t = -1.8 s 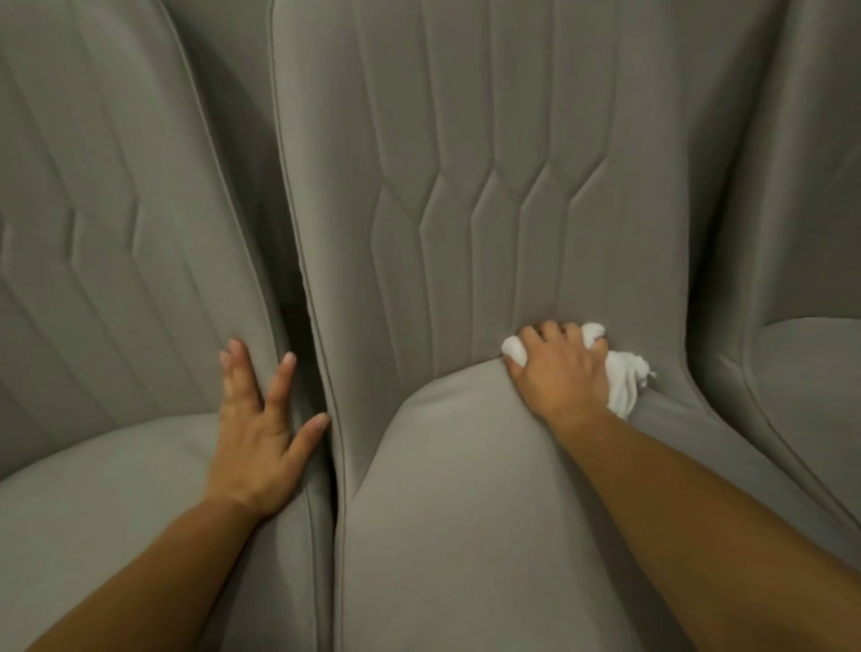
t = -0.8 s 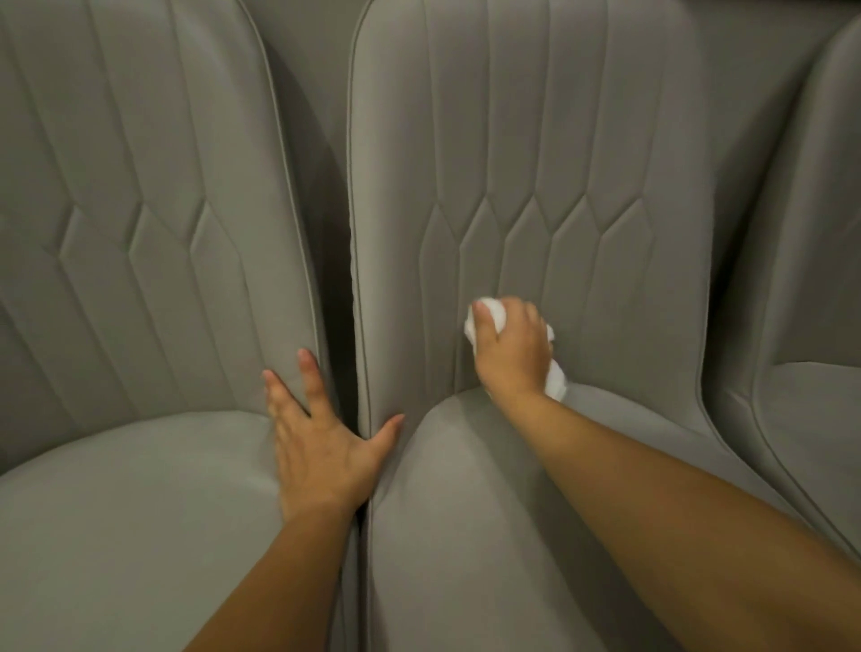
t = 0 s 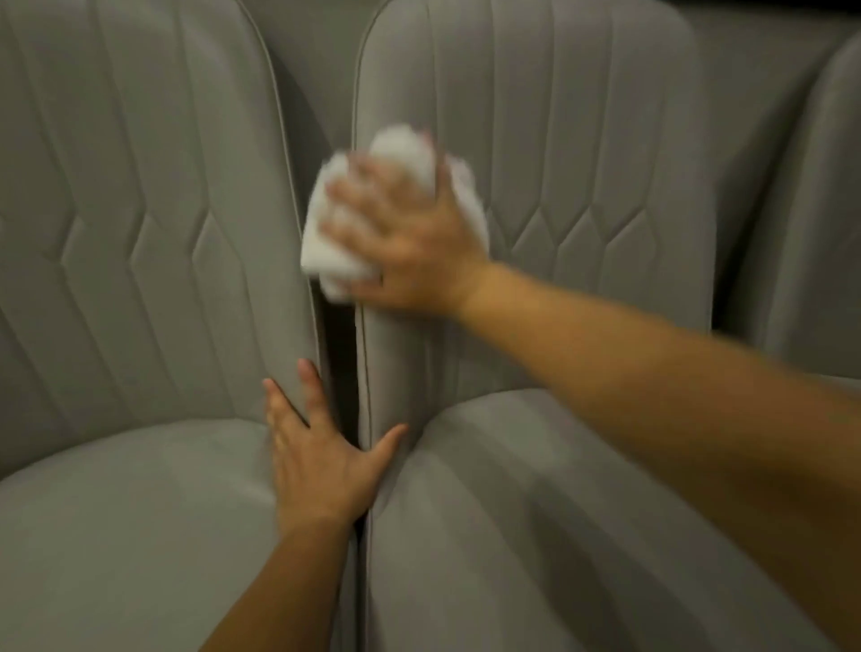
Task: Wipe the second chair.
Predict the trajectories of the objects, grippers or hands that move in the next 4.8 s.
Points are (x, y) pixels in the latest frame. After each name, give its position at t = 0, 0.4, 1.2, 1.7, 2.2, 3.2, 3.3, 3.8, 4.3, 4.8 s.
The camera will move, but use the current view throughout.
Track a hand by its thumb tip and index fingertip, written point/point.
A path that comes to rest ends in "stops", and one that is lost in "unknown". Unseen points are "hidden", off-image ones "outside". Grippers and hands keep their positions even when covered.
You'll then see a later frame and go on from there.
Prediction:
white towel: (390, 208) (386, 168) (413, 107) (603, 7) (528, 170) (635, 88) (631, 138) (566, 361) (481, 410) (587, 404)
right hand: (339, 266)/(332, 202) (328, 232)/(329, 175) (360, 161)/(362, 90) (553, 45)/outside (486, 215)/(503, 146) (583, 125)/(609, 54) (577, 184)/(603, 123) (544, 381)/(539, 353) (464, 431)/(455, 395) (535, 429)/(579, 404)

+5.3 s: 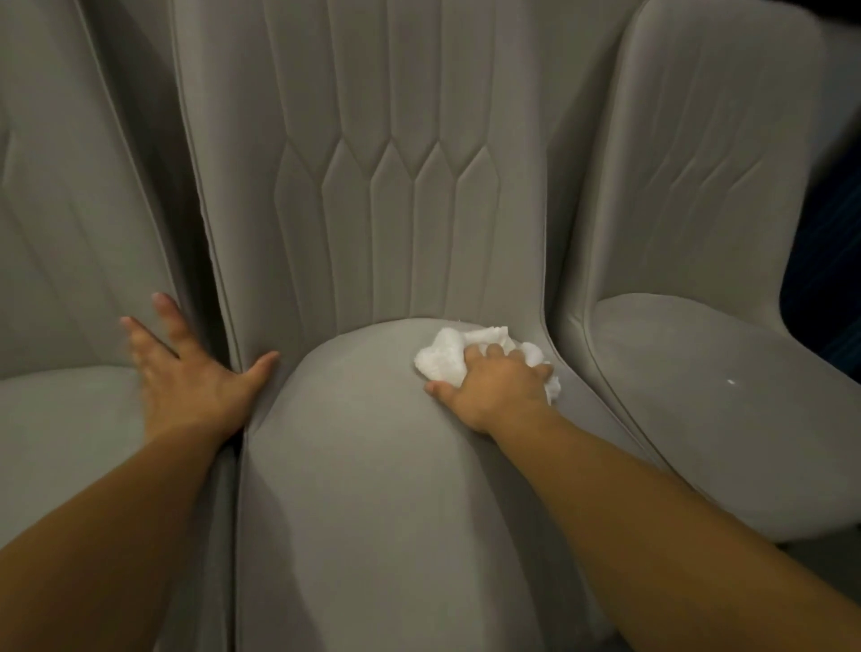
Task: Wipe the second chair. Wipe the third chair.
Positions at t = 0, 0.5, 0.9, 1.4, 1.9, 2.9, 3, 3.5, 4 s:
white towel: (482, 359) (479, 391) (519, 493) (853, 486) outside (704, 336) (697, 333) (661, 304) (658, 305)
left hand: (277, 354)/(153, 297) (285, 442)/(245, 386) outside/(343, 505) unknown
right hand: (431, 377)/(473, 351) (440, 411)/(472, 378) (492, 498)/(515, 467) (792, 432)/(774, 408) outside (688, 348)/(670, 320) (682, 342)/(665, 313) (647, 309)/(639, 292) (643, 309)/(636, 294)

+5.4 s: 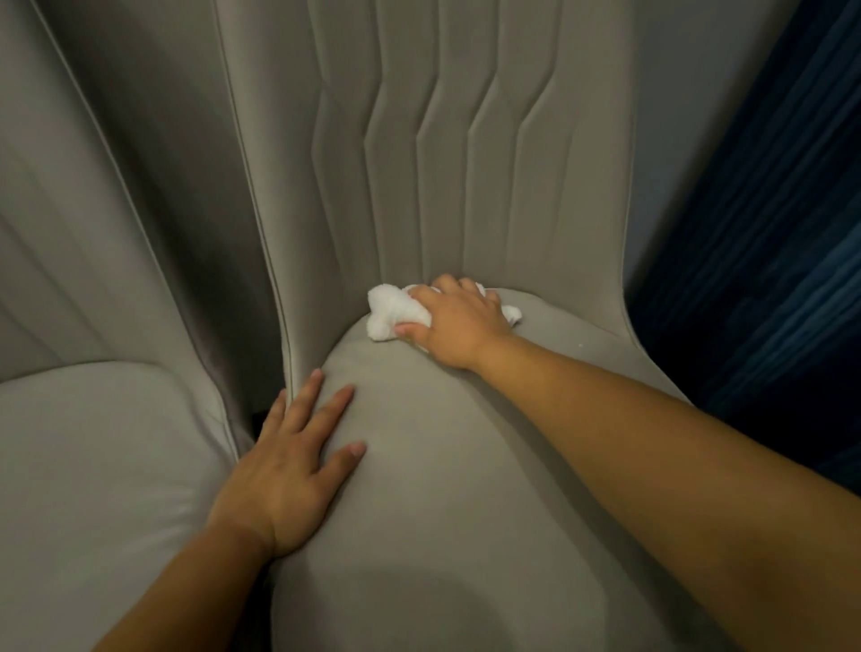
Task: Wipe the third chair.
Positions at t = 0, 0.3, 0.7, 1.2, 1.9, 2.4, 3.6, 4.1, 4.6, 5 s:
white towel: (433, 311) (449, 388) (433, 302) (426, 302) (389, 325) (360, 379) (635, 415) (558, 325) (587, 418) (563, 422)
left hand: (356, 443)/(349, 379) (357, 444)/(348, 380) (358, 445)/(351, 381) (363, 447)/(350, 381) (319, 409)/(253, 355) (233, 415)/(241, 374) (368, 448)/(355, 380) (375, 448)/(356, 377) stops
right hand: (396, 326)/(408, 296) (418, 421)/(427, 377) (394, 314)/(415, 295) (387, 308)/(402, 287) (336, 327)/(364, 316) (318, 401)/(334, 365) (615, 441)/(627, 396) (522, 344)/(546, 312) (554, 438)/(574, 391) (522, 452)/(541, 401)

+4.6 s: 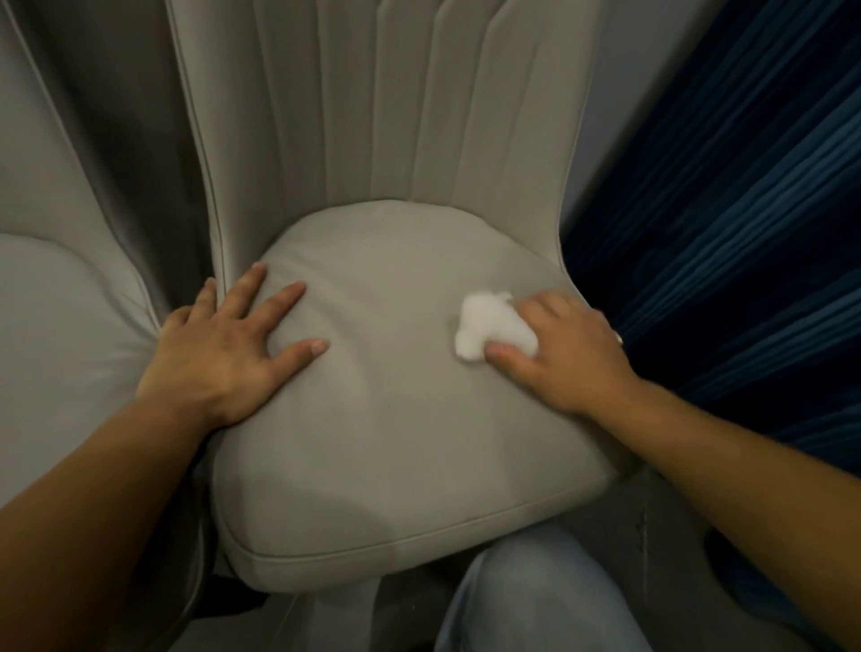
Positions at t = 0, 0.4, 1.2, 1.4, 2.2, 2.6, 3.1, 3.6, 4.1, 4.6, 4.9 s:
white towel: (518, 328) (497, 330) (476, 419) (465, 408) (301, 496) (532, 359) (540, 321) (514, 297) outside outside outside
left hand: (319, 339)/(299, 276) (325, 342)/(296, 277) (251, 470)/(258, 382) (237, 461)/(232, 375) (228, 447)/(195, 364) (252, 334)/(183, 267) (229, 173)/(154, 137) (255, 126)/(175, 87) (235, 136)/(178, 97) (227, 136)/(178, 93) (238, 115)/(181, 95)
right hand: (489, 341)/(508, 307) (460, 352)/(479, 312) (428, 457)/(447, 407) (420, 438)/(440, 391) (254, 581)/(268, 498) (516, 385)/(522, 343) (508, 333)/(524, 326) (480, 311)/(493, 306) outside outside outside

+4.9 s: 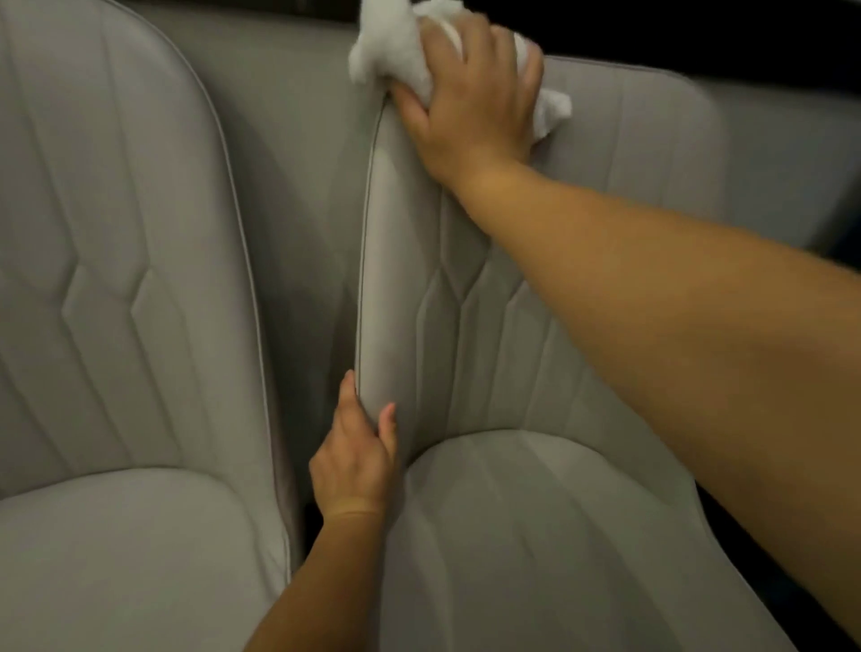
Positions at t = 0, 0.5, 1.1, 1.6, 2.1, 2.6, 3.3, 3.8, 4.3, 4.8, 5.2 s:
white towel: (444, 61) (450, 199) (565, 243) (578, 247) (622, 123) (602, 393) (609, 435) (607, 435) (431, 455) (438, 296) (391, 434)
left hand: (393, 399)/(349, 373) (400, 409)/(348, 377) (413, 409)/(347, 377) (410, 410)/(345, 375) (412, 410)/(346, 372) (412, 412)/(348, 373) (411, 426)/(355, 362) (325, 543)/(307, 472) (312, 522)/(241, 462) (307, 521)/(246, 459) (305, 517)/(219, 458)
right hand: (405, 79)/(427, 31) (455, 214)/(430, 190) (544, 268)/(539, 223) (552, 289)/(563, 238) (608, 166)/(616, 99) (594, 414)/(577, 393) (591, 476)/(585, 441) (582, 468)/(585, 440) (426, 476)/(426, 437) (420, 290)/(461, 285) (367, 439)/(415, 402)

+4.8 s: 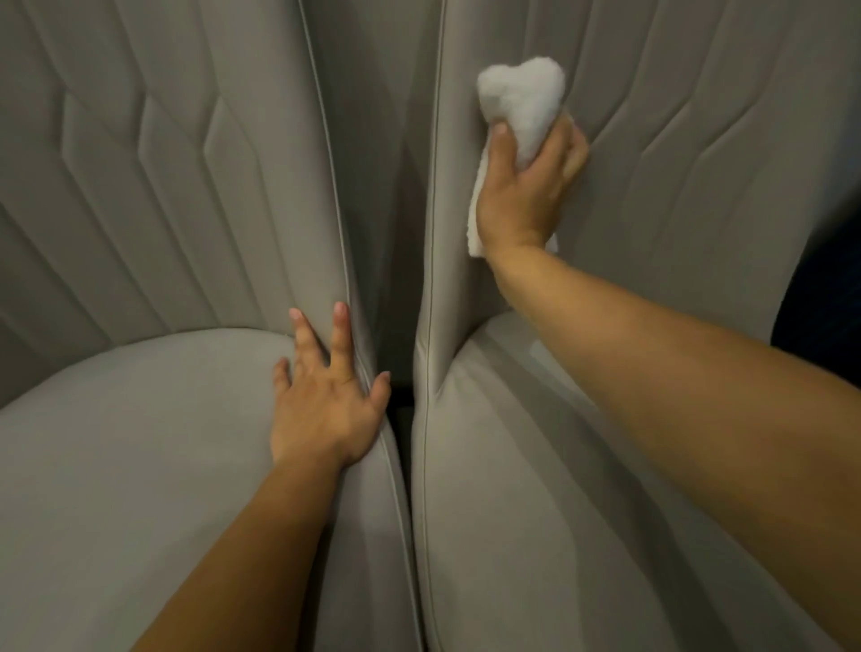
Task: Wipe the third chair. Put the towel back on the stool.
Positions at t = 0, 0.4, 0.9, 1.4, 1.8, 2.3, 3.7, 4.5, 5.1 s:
white towel: (518, 141) (465, 290) (461, 257) (498, 346) (467, 392) (480, 370) outside hidden hidden
left hand: (388, 369)/(331, 304) (384, 366)/(303, 309) (377, 357)/(302, 310) (366, 356)/(304, 309) (374, 358)/(303, 312) (352, 473)/(325, 402) outside unknown
right hand: (502, 127)/(540, 132) (446, 288)/(486, 265) (440, 275)/(488, 229) (495, 361)/(475, 332) (450, 418)/(445, 388) (438, 401)/(456, 348) outside/(659, 567) unknown

